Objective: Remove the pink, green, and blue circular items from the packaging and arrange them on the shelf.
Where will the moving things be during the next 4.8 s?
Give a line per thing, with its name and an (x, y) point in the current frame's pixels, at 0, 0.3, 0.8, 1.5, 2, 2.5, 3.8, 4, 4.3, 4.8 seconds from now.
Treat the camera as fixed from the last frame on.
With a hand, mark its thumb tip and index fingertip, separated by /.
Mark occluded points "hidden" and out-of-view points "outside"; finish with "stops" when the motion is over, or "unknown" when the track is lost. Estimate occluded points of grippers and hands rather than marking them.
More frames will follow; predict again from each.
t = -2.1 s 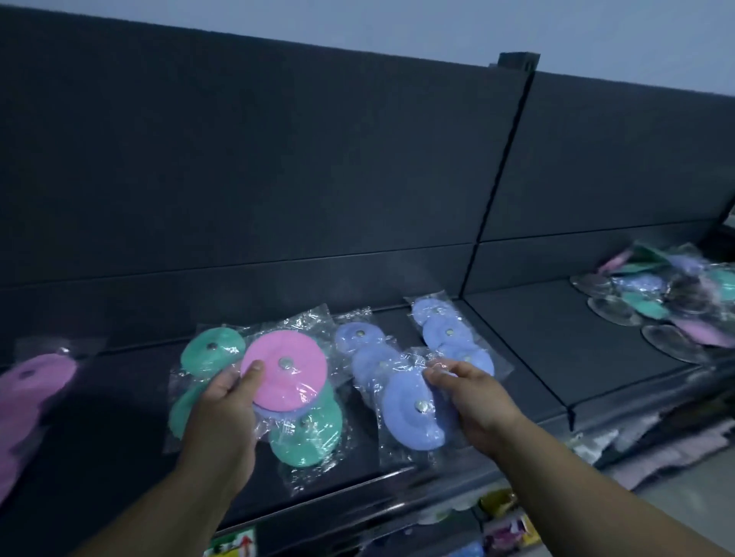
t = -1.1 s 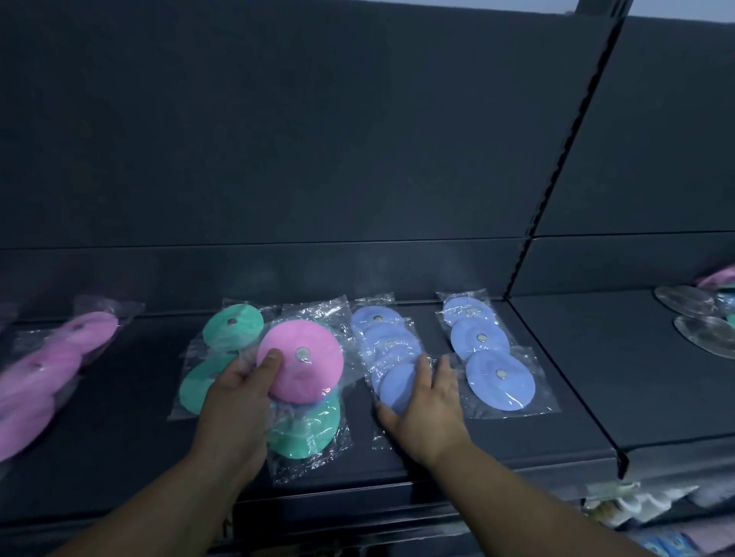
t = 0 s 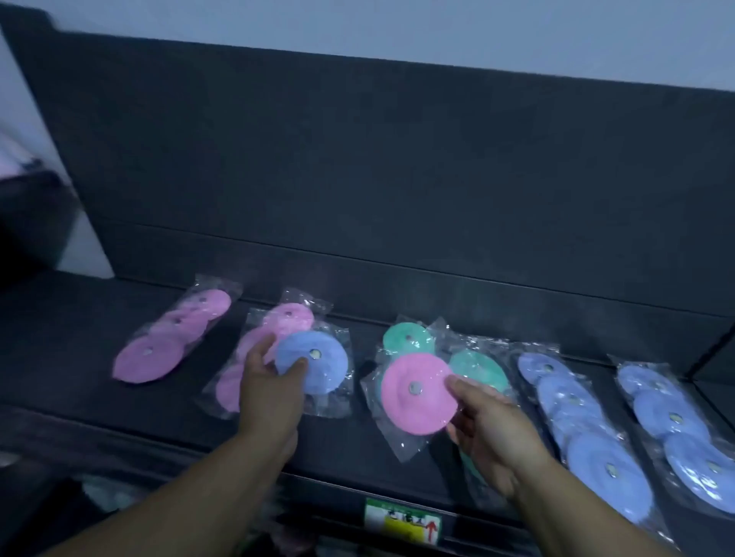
pink disc in plastic bag: (418, 393) (286, 411) (206, 399) (196, 389) (216, 398) stops
blue disc in plastic bag: (312, 361) (171, 356) (122, 366) (365, 408) (586, 462) (707, 489) hidden hidden hidden hidden
left hand: (299, 357)/(279, 332) (144, 351)/(135, 336) (90, 365)/(90, 346) (257, 393)/(253, 358) (455, 441)/(445, 402) (665, 535)/(632, 489) outside outside outside outside
right hand: (439, 382)/(435, 382) (308, 384)/(306, 394) (247, 366)/(255, 367) (374, 413)/(375, 425) (623, 478)/(636, 502) (721, 522)/outside unknown

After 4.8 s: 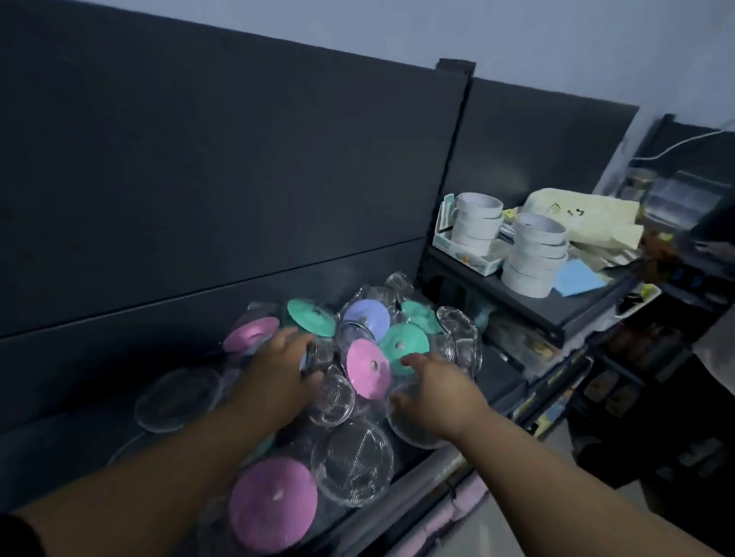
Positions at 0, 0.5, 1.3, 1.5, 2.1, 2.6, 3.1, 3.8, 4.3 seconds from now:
green disc in plastic bag: (311, 318) (320, 309) (370, 356) (380, 358) (371, 337) (320, 315) outside hidden hidden
pink disc in plastic bag: (367, 369) (367, 369) (384, 377) hidden hidden hidden (149, 511) hidden hidden
blue disc in plastic bag: (366, 318) (366, 318) (396, 315) (391, 326) (389, 309) (347, 275) (192, 423) hidden hidden
green disc in plastic bag: (403, 346) (403, 346) (415, 346) (411, 352) (414, 336) (376, 312) (233, 507) hidden hidden
left hand: (322, 373)/(309, 334) (319, 318)/(285, 285) (352, 350)/(349, 355) (361, 348)/(355, 353) (352, 330)/(343, 332) (289, 329)/(286, 328) outside unknown
right hand: (390, 389)/(401, 352) (399, 313)/(397, 296) (412, 298)/(417, 305) (403, 322)/(409, 316) (399, 307)/(404, 305) (355, 280)/(367, 278) (212, 435)/(227, 422) unknown

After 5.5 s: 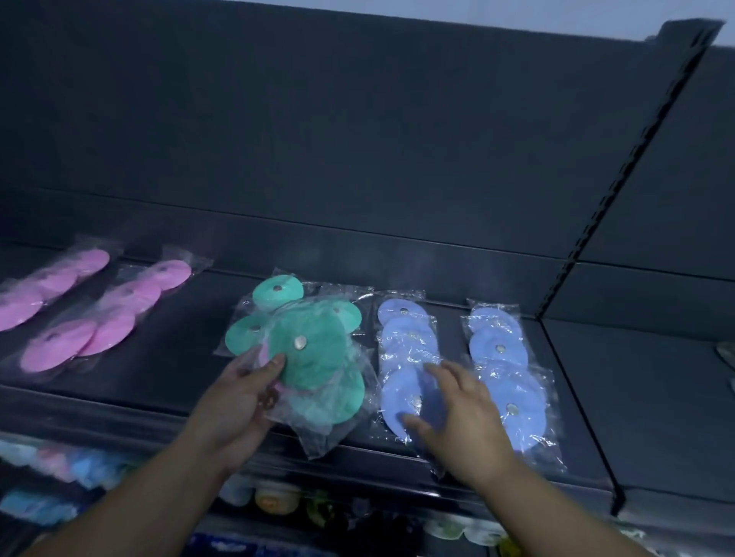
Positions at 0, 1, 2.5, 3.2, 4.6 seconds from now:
green disc in plastic bag: (307, 345) (310, 371) (235, 391) (256, 360) (231, 341)
pink disc in plastic bag: (265, 356) (269, 391) (187, 418) (122, 375) outside
green disc in plastic bag: (327, 394) (336, 416) (330, 367) stops
left hand: (285, 359)/(295, 344) (292, 388)/(308, 381) (207, 399)/(207, 393) (127, 376)/(127, 367) outside
right hand: (405, 417)/(422, 365) (367, 422)/(365, 396) (249, 385)/(248, 395) (261, 362)/(275, 337) (84, 351)/(105, 326)

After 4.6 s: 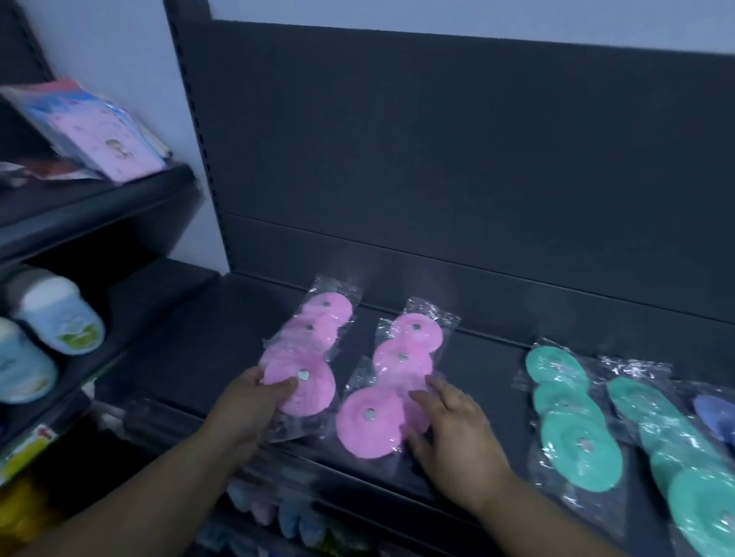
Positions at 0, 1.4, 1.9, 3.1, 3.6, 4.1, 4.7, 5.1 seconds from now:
left hand: (295, 380)/(292, 372) outside unknown
right hand: (405, 435)/(408, 401) outside unknown

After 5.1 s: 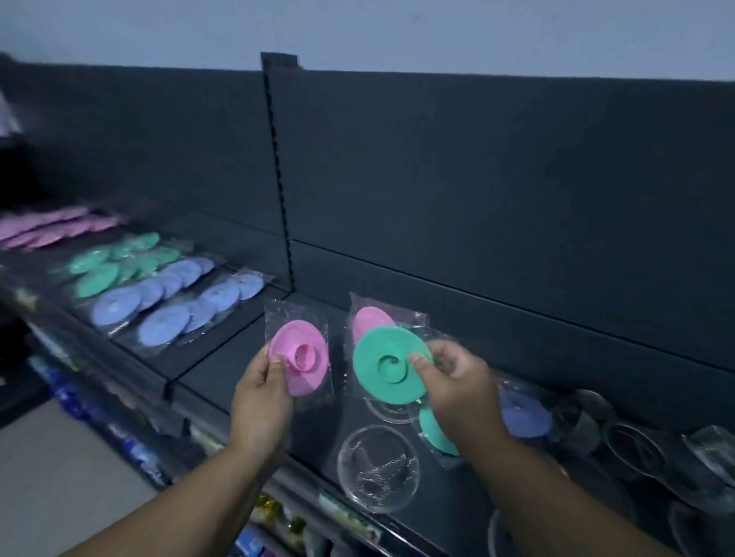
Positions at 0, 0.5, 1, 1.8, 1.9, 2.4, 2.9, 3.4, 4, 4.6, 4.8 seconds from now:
pink disc in plastic bag: (299, 357) (15, 404) outside outside outside outside outside outside outside outside outside
pink disc in plastic bag: (372, 326) (82, 376) outside outside outside outside outside outside (14, 239) outside outside
green disc in plastic bag: (392, 364) (114, 379) outside (37, 291) (38, 285) (54, 255) (57, 269) (60, 264) stops
left hand: (275, 352)/(287, 339) outside/(0, 379) outside outside outside outside outside outside outside outside outside
right hand: (410, 356)/(408, 359) (114, 373)/(108, 376) outside (31, 284)/(38, 280) (28, 281)/(37, 276) (43, 247)/(50, 241) (10, 272)/(42, 266) (24, 240)/(34, 261) (9, 244)/(18, 244) outside outside

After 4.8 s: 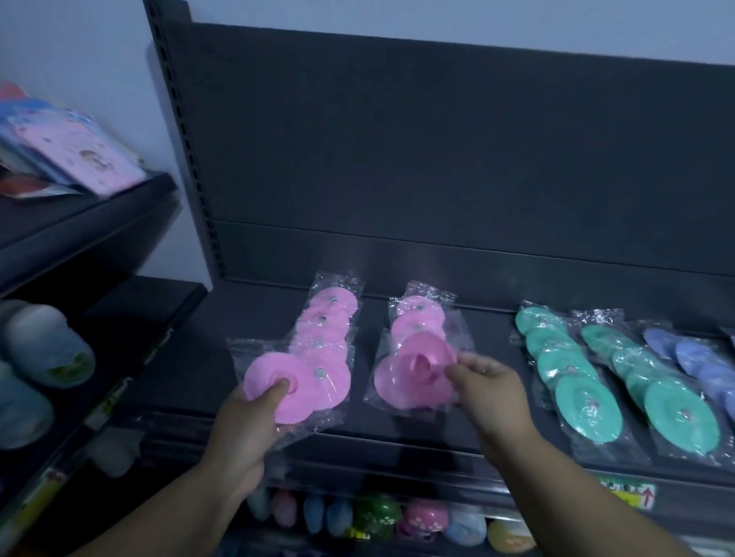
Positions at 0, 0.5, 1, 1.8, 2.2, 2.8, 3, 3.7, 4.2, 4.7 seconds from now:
pink disc in plastic bag: (281, 387) (317, 381) (316, 381) (297, 388) hidden hidden hidden hidden hidden hidden
pink disc in plastic bag: (424, 368) (399, 379) (400, 381) (402, 387) (402, 387) hidden hidden hidden hidden hidden
left hand: (292, 379)/(284, 373) (302, 423)/(334, 387) (331, 408)/(346, 376) (393, 461)/(407, 445) outside outside outside outside outside outside
right hand: (442, 366)/(438, 362) (389, 419)/(389, 412) (395, 408)/(391, 372) (466, 464)/(466, 430) outside unknown

